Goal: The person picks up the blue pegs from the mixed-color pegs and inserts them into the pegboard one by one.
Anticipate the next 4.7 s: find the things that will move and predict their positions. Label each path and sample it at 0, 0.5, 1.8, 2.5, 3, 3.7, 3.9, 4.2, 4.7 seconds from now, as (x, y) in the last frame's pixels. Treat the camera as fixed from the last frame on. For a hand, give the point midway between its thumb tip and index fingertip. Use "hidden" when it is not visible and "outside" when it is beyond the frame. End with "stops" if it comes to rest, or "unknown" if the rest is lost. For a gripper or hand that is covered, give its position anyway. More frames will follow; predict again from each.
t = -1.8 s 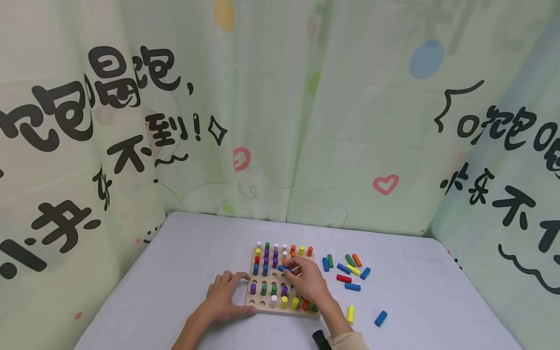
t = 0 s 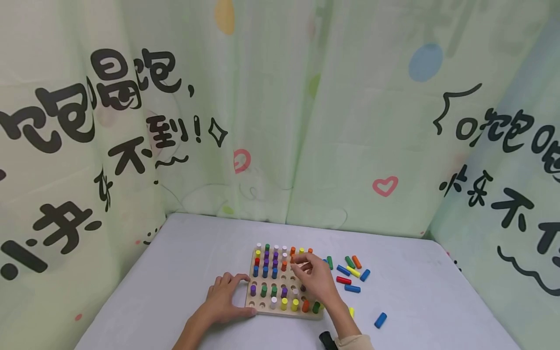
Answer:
blue peg: (325, 266) (325, 266) (326, 265) (325, 265) (326, 264) (316, 260) (312, 262) (305, 263) (294, 272)
right hand: (300, 262) (320, 258) (333, 267) (334, 268) (336, 267) (327, 264) (321, 265) (314, 265) (304, 269)

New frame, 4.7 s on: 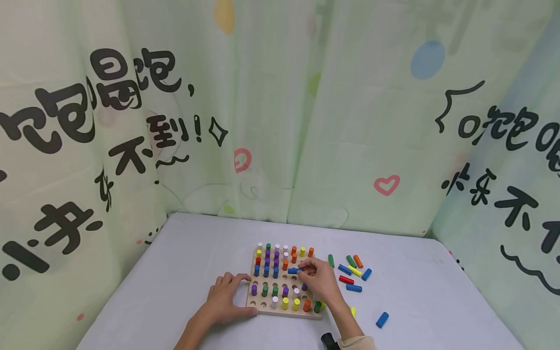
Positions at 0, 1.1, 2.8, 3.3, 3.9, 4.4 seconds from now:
right hand: (305, 268) (295, 268) (341, 271) (352, 275) (360, 280) (361, 283)

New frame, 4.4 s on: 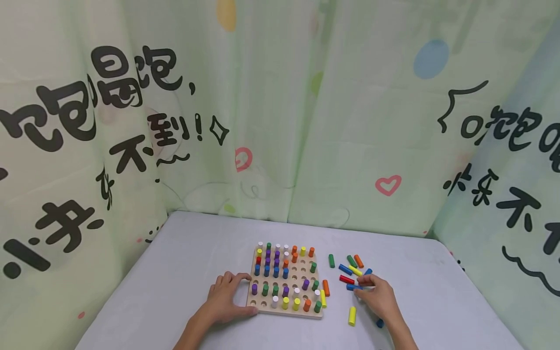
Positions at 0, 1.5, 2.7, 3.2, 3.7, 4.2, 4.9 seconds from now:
blue peg: (353, 288) (346, 278) (317, 271) (307, 272) (300, 275) (297, 275) (295, 274)
right hand: (362, 283) (354, 279) (326, 272) (317, 270) (308, 269) (305, 269) (315, 268)

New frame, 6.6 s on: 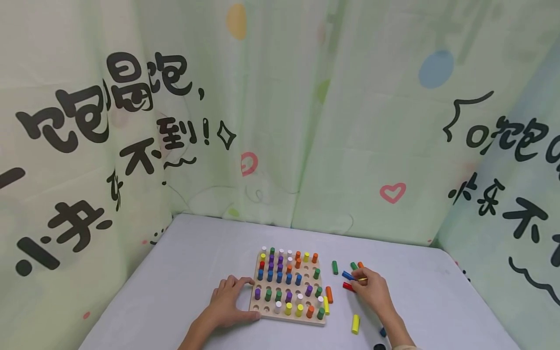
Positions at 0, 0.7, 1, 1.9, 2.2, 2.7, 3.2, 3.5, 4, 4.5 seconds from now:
blue peg: (348, 276) (348, 275) (348, 275) (345, 276) (341, 276) (330, 275) (320, 278) (317, 283) (311, 282) (308, 281)
right hand: (357, 277) (358, 276) (358, 276) (355, 277) (350, 277) (340, 276) (331, 277) (325, 276) (320, 275) (317, 274)

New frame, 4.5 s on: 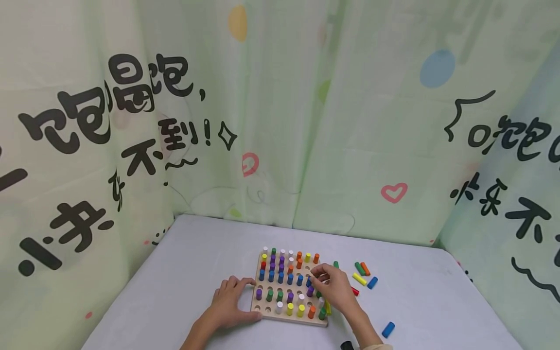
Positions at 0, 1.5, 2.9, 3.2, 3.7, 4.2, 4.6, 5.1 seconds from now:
blue peg: (388, 330) (388, 330) (387, 327) (385, 326) (378, 318) (365, 307) (355, 298) (342, 292)
right hand: (318, 274) (360, 298) (391, 319) (390, 320) (383, 314) (372, 305) (363, 297) (352, 288)

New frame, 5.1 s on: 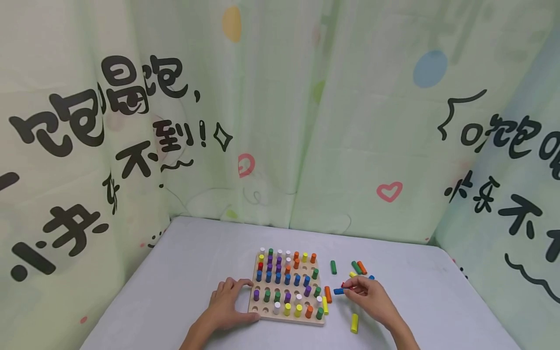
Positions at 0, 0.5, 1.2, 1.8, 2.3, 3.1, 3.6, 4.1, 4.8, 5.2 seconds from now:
blue peg: (339, 291) (331, 284) (320, 283) stops
right hand: (349, 287) (341, 279) (329, 278) (327, 278) (342, 279) (369, 273) (377, 273) (375, 276) (374, 280) (374, 281)

